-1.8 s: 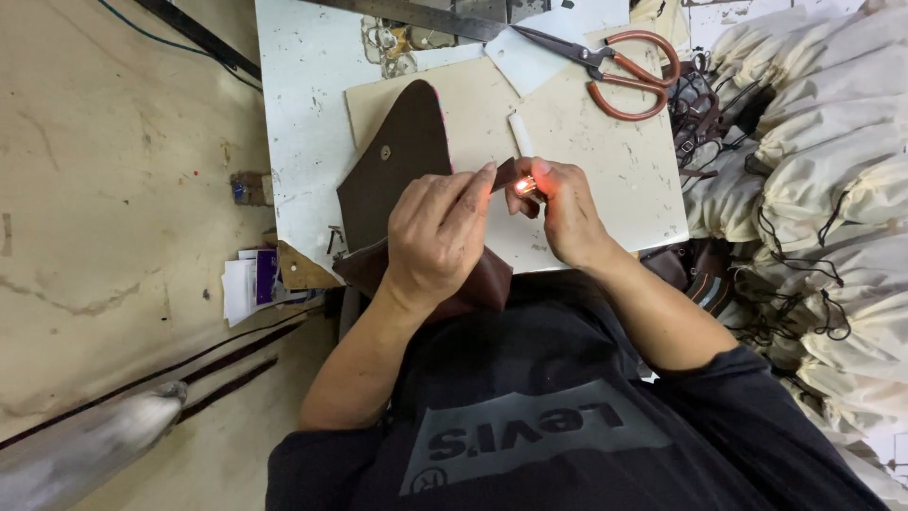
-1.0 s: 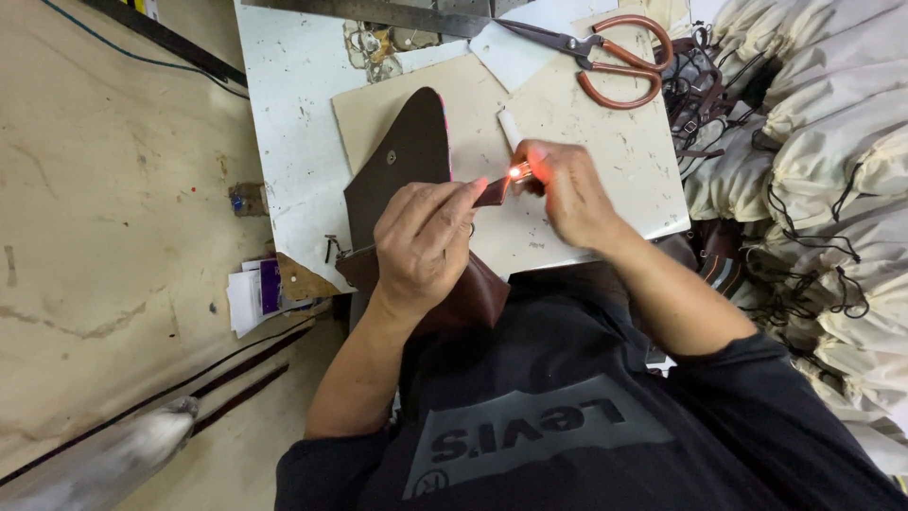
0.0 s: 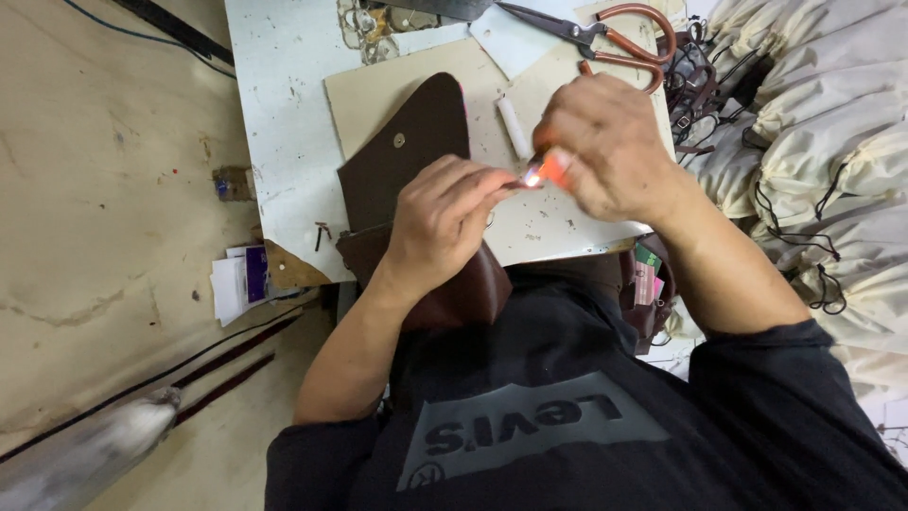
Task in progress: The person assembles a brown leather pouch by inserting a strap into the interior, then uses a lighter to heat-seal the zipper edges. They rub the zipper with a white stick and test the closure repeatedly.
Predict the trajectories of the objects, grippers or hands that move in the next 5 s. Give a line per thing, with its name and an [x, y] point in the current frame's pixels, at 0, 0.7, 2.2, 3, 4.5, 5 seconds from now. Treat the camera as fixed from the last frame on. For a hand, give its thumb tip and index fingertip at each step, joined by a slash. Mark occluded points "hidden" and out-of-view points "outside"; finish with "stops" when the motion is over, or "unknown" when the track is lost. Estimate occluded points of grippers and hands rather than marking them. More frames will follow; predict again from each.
brown leather pouch with pink woven flap: [418, 213] [427, 227] [409, 165] [432, 185] [423, 205] [418, 193]
yellow lighter: [542, 168] [597, 159] stops
left hand: [504, 188]/[509, 182] [350, 248]/[361, 241] [314, 208]/[341, 209] [332, 248]/[336, 200] [356, 227]/[333, 203] [353, 237]/[303, 191]
right hand: [554, 161]/[548, 149] [503, 208]/[508, 179] [370, 204]/[351, 195] [457, 216]/[435, 180] [379, 178]/[375, 172] [382, 206]/[380, 196]

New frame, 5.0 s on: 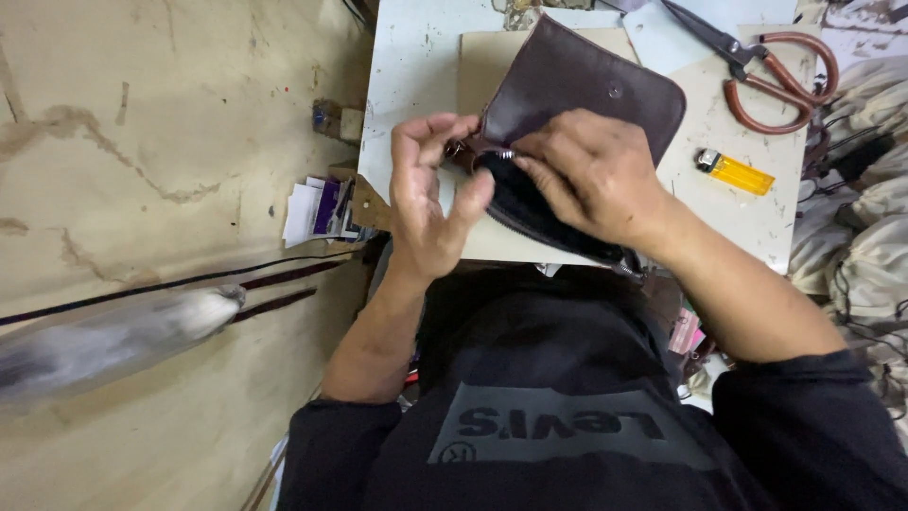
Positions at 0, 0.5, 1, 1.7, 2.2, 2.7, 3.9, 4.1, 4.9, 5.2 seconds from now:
brown leather pouch with pink woven flap: [560, 156] [583, 174] [514, 220] [515, 229] [520, 228] [522, 218] [526, 218] [526, 217] [529, 217] [531, 212]
yellow lighter: [735, 172] [735, 172] [735, 172] [665, 164] [624, 173] [604, 163] [602, 153] [607, 174] [610, 158] [640, 162]
left hand: [488, 181]/[449, 124] [539, 171]/[520, 171] [523, 183]/[527, 132] [545, 202]/[562, 146] [546, 203]/[574, 148] [550, 192]/[565, 144] [553, 187]/[561, 140] [557, 187]/[562, 143] [550, 191]/[563, 145] [544, 188]/[557, 141]
right hand: [517, 160]/[517, 150] [605, 110]/outside [668, 187]/[675, 164] [680, 147]/[654, 131] [615, 132]/[604, 176] [591, 137]/[596, 174] [601, 127]/[615, 161] [567, 194]/[563, 174] [609, 132]/[600, 167] [640, 135]/[629, 174]

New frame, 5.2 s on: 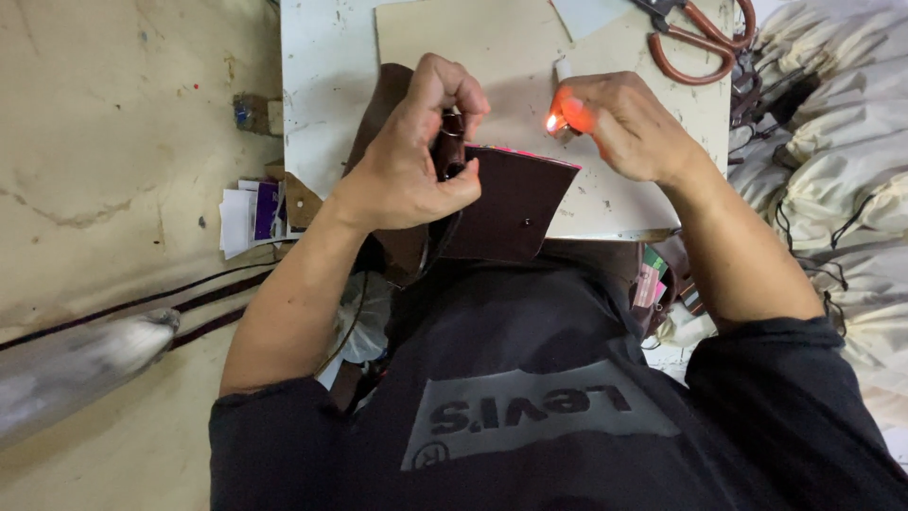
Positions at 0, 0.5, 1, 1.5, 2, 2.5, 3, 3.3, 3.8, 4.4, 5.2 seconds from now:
brown leather pouch with pink woven flap: [461, 192] [446, 168] [488, 127] [463, 143] [459, 132] [480, 157] [476, 155] [472, 168] [437, 147] [453, 182] [463, 155]
yellow lighter: [567, 126] [615, 77] [643, 101] [668, 122] stops
left hand: [473, 165]/[475, 112] [402, 123]/[373, 76] [346, 128]/[274, 94] [400, 144]/[382, 182] [386, 127]/[408, 111] [464, 286]/[469, 228] [476, 272]/[459, 221] [410, 110]/[398, 93] [397, 138]/[363, 92] [433, 217]/[396, 186] [443, 222]/[439, 206]
right hand: [566, 97]/[563, 139] [627, 74]/[611, 81] [583, 172]/[581, 130] [507, 91]/[533, 55] [522, 225]/[508, 189] [551, 141]/[544, 93] [501, 82]/[500, 10] [443, 118]/[451, 46] [539, 54]/[493, 21] [562, 45]/[578, 83] [511, 198]/[526, 156]

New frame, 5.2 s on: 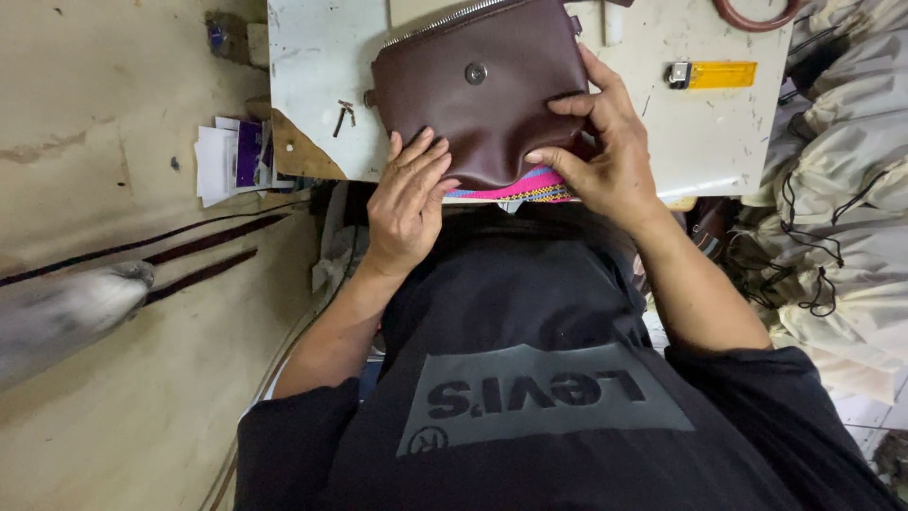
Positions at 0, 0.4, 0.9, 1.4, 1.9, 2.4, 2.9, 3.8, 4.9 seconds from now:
brown leather pouch with pink woven flap: [482, 99] [489, 93] [485, 77] [489, 46] [470, 33] [495, 89] [483, 47] [491, 138] [458, 103]
left hand: [453, 178]/[450, 159] [466, 165]/[454, 151] [479, 220]/[356, 136] [426, 176]/[404, 85] [399, 147]/[390, 118] [477, 276]/[465, 151] [407, 121]/[359, 79] outside outside
right hand: [531, 153]/[553, 106] [525, 148]/[565, 114] [486, 185]/[459, 171] [580, 96]/outside [585, 82]/[644, 11] [596, 83]/outside [544, 79]/outside [580, 107]/[530, 13] [670, 175]/[647, 153]

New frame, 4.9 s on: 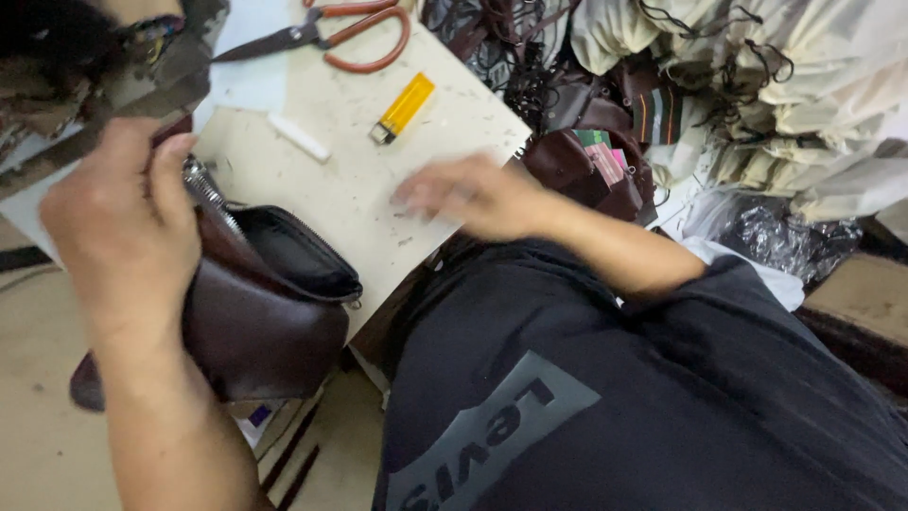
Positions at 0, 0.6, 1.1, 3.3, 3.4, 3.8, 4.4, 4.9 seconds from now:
brown leather pouch with pink woven flap: [248, 305] [267, 203] [275, 238] stops
brown leather strap: hidden hidden hidden outside outside [40, 194] outside [173, 200]
left hand: [179, 138]/[170, 142] [343, 173]/[311, 111] [337, 222]/[296, 180] [223, 65]/[102, 94] [158, 113]/[39, 145] [216, 360]/[155, 270] [96, 270]/[67, 258] unknown
right hand: [418, 204]/[397, 200] [516, 73]/[519, 65] [512, 63]/[505, 52] outside outside outside/[498, 34] outside [343, 268]/[181, 115]

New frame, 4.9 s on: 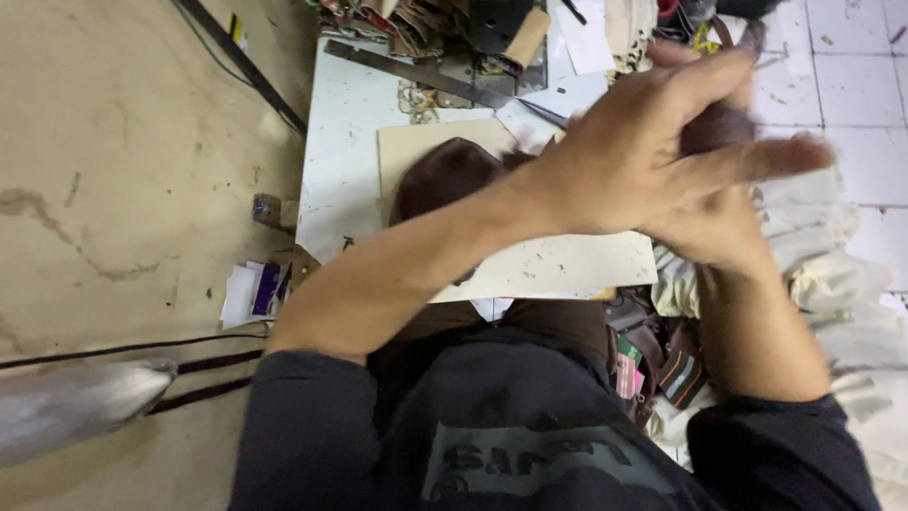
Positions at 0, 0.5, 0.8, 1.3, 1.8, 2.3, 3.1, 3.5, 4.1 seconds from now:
brown leather pouch with pink woven flap: [447, 185] [447, 185] [487, 220] [483, 207] [480, 202] [467, 166] [503, 184] [489, 181] [481, 191]
brown leather strap: [717, 135] [696, 157] [703, 165] [708, 173] [680, 181] [558, 151] [489, 231] [475, 234] hidden
left hand: [799, 187]/[722, 142] [634, 206]/[640, 191] [527, 324]/[538, 246] [498, 317]/[494, 233] [451, 254]/[463, 224] [406, 198]/[403, 229] [423, 201]/[432, 224] [413, 186]/[413, 214] [393, 185]/[406, 202]
right hand: [612, 234]/[639, 116] [753, 157]/[716, 120] [758, 140]/[731, 131] [754, 158]/[726, 139] [712, 161]/[696, 146] [549, 180]/[552, 143] [509, 239]/[488, 219] [503, 256]/[489, 239] [530, 212]/[517, 195]

